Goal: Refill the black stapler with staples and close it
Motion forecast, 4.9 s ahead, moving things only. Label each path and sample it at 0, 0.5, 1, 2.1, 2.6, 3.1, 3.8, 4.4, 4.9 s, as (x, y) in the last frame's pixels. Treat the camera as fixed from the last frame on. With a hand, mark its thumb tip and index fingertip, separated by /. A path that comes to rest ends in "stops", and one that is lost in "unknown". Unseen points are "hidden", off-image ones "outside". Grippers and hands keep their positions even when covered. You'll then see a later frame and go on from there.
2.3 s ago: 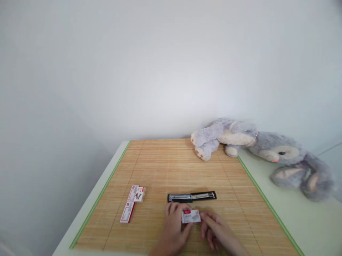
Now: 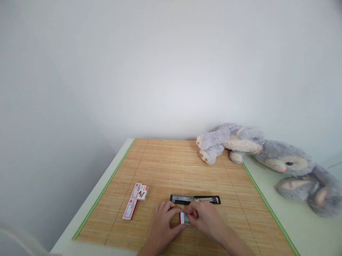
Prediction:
black stapler: (194, 199) (194, 199) (194, 199) (194, 199) (197, 201) (200, 206) (200, 206) (199, 205) (190, 205)
left hand: (185, 227)/(185, 214) (184, 225)/(184, 214) (184, 226)/(184, 213) (186, 223)/(184, 213) (179, 210)/(179, 201) (182, 212)/(182, 202) stops
right hand: (192, 216)/(190, 217) (188, 218)/(186, 219) (196, 216)/(194, 219) (198, 227)/(193, 214) (191, 212)/(185, 210) (188, 208)/(184, 207) (192, 212)/(188, 208) (216, 208)/(212, 199) (192, 209)/(188, 203)

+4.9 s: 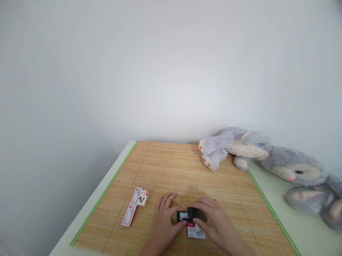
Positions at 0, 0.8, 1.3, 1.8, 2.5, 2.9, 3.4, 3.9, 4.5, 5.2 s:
black stapler: (192, 215) (199, 204) (203, 211) (197, 215) stops
red and grey-white staple box: (196, 230) (199, 231) (183, 218) (189, 221) (188, 221) (188, 221) (188, 221) hidden hidden hidden
white staple box with pink border: (136, 196) (136, 196) (136, 196) (136, 196) (136, 196) (136, 195) (156, 198) (186, 220) stops
white staple box with pink border: (129, 215) (129, 215) (129, 215) (129, 215) (129, 215) (129, 215) (129, 215) (129, 215) (129, 215) (156, 221)
left hand: (185, 223)/(185, 211) (198, 245)/(202, 222) (187, 231)/(186, 205) (191, 236)/(196, 209) (166, 213)/(165, 205) (140, 193)/(136, 189) (160, 198)/(153, 189) (186, 211)/(184, 211) (187, 211)/(187, 214) (161, 219)/(155, 208)
right hand: (194, 219)/(190, 212) (198, 206)/(196, 198) (201, 201)/(200, 197) (197, 206)/(194, 199) (206, 209)/(203, 198) (206, 210)/(202, 199) (206, 210)/(200, 200) (201, 215)/(197, 206) (199, 219)/(196, 209) (201, 218)/(197, 208)

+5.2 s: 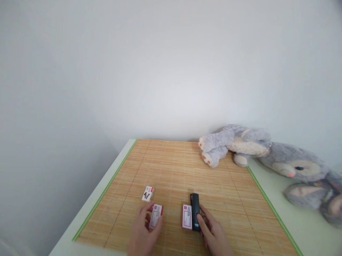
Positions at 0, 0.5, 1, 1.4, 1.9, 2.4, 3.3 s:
black stapler: (196, 212) (196, 212) (196, 212) (196, 212) (196, 212) (199, 211) (249, 214)
white staple box with pink border: (156, 216) (186, 216) (187, 216) (187, 216) (187, 216) (190, 213) (242, 218)
small white box with staple remover picture: (148, 193) (148, 193) (148, 193) (176, 192) (189, 197) (191, 196) (235, 199)
left hand: (161, 215)/(155, 204) (187, 210)/(184, 205) (148, 191)/(145, 187) (173, 187)/(173, 187) (185, 191)/(185, 192) (197, 212)/(186, 195) (233, 211)/(225, 194)

